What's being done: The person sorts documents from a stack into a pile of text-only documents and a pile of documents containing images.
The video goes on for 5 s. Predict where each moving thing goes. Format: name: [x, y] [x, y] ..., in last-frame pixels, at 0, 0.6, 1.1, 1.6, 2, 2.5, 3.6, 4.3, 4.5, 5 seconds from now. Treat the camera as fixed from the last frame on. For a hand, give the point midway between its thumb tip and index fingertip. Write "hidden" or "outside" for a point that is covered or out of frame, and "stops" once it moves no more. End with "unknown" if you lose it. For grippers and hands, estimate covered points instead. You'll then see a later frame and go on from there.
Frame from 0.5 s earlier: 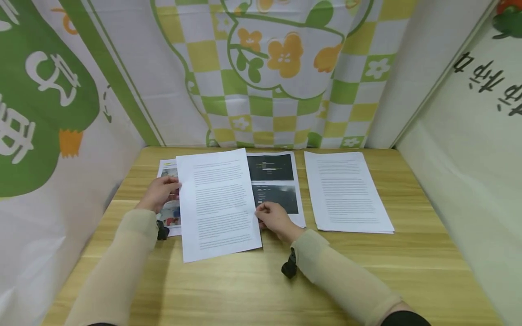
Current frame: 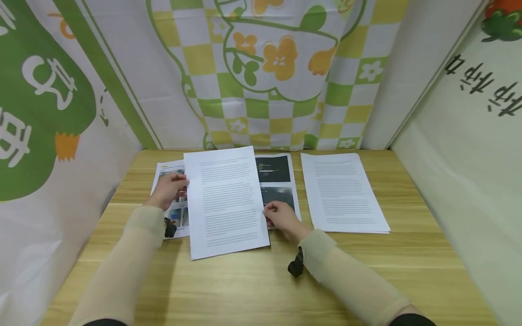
text-only sheet: [226, 200] [236, 201] [251, 198] [264, 196] [274, 193] [281, 197] [312, 193] [332, 193] [335, 193] [341, 193]
left hand: [194, 180] [204, 178] [220, 175] [233, 173] [243, 171] [250, 173] [281, 171] [299, 179] [303, 182] [312, 186]
right hand: [267, 211] [277, 210] [291, 208] [305, 207] [315, 210] [323, 212] [354, 206] [372, 207] [376, 207] [382, 206]

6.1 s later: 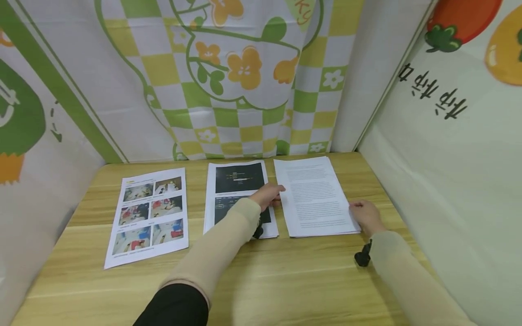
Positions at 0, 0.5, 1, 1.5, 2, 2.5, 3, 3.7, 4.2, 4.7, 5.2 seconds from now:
left hand: [287, 189] [262, 178] [215, 176] [182, 180] [151, 194] [120, 207] [117, 210] [117, 210] [120, 210] [123, 212] [126, 211]
right hand: [353, 206] [333, 197] [294, 196] [256, 201] [229, 203] [199, 213] [191, 217] [192, 217] [191, 214] [191, 216] [196, 217]

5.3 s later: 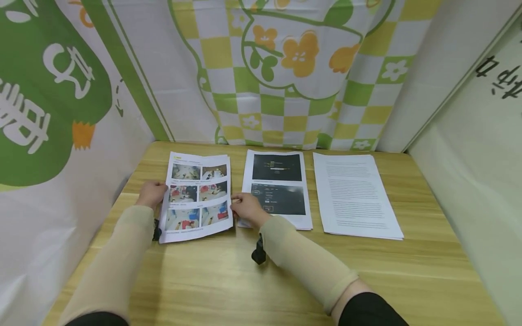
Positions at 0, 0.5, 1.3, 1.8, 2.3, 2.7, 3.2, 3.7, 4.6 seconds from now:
sheet with six photos: [198, 196] [203, 184] [236, 180] [254, 184] [270, 187] stops
left hand: [170, 186] [175, 176] [210, 170] [229, 174] [245, 175] [250, 175] [246, 172] [218, 166] [167, 179]
right hand: [235, 201] [244, 195] [277, 194] [294, 198] [310, 202] [315, 202] [314, 201] [288, 198] [236, 201]

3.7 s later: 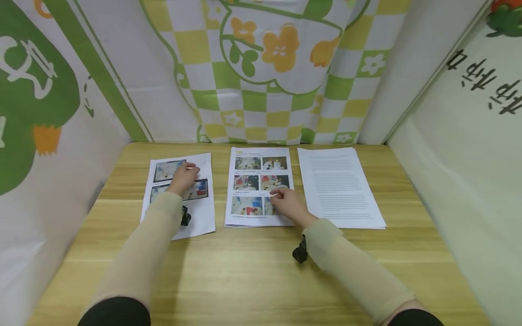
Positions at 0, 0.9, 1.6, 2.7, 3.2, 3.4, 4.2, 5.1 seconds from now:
sheet with three photos: [178, 195] [178, 195] [175, 197] [173, 199] [173, 206] [174, 205] [171, 195] [190, 200]
left hand: [201, 166] [146, 181] [146, 186] [145, 191] [148, 193] [150, 188] [142, 184] [159, 181]
right hand: [274, 195] [221, 201] [215, 201] [212, 202] [212, 210] [212, 206] [214, 210] [234, 208]

